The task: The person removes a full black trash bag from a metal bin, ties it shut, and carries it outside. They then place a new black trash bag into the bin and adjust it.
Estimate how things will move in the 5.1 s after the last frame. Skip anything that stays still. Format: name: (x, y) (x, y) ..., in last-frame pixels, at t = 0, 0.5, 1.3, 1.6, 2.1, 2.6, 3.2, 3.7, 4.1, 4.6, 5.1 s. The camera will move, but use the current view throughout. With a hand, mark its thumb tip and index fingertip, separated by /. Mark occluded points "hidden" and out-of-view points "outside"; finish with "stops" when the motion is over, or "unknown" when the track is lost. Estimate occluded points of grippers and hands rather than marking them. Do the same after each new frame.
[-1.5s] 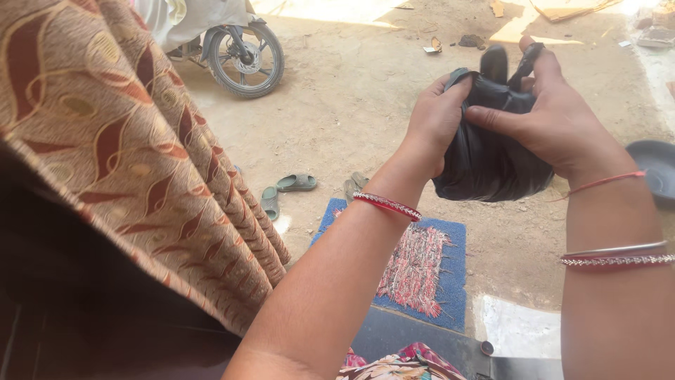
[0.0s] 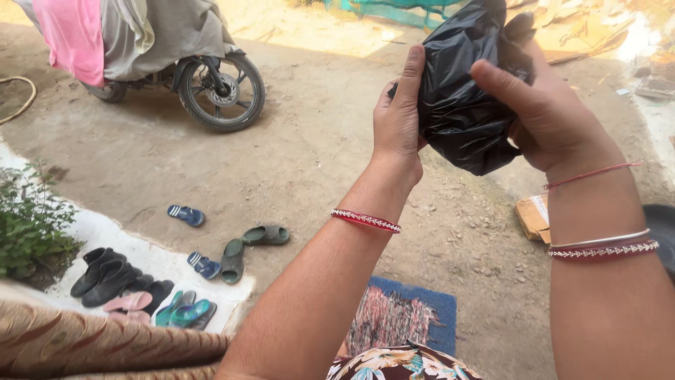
full black trash bag: (472, 93) (428, 34) (472, 8) (465, 6) outside outside outside outside outside outside outside
left hand: (417, 54)/(428, 73) outside/(382, 16) outside/(437, 1) outside outside outside outside outside outside outside outside
right hand: (483, 68)/(482, 19) (428, 18)/outside outside outside outside outside outside outside outside outside outside

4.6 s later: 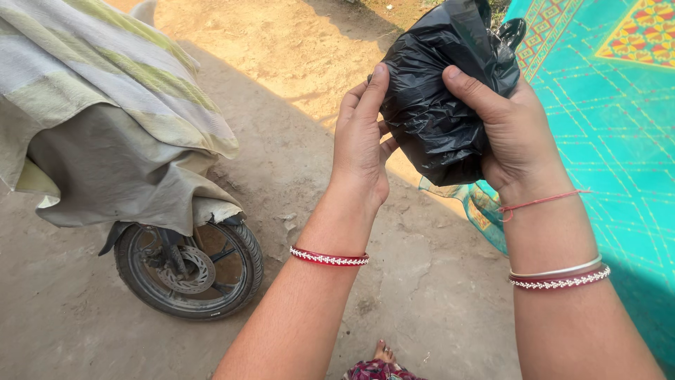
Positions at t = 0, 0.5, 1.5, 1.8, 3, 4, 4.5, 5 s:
full black trash bag: (445, 97) (436, 22) outside outside outside outside outside outside
left hand: (380, 70)/(383, 79) (384, 6)/(386, 22) outside outside outside outside outside outside
right hand: (452, 73)/(453, 47) outside outside outside outside outside outside outside

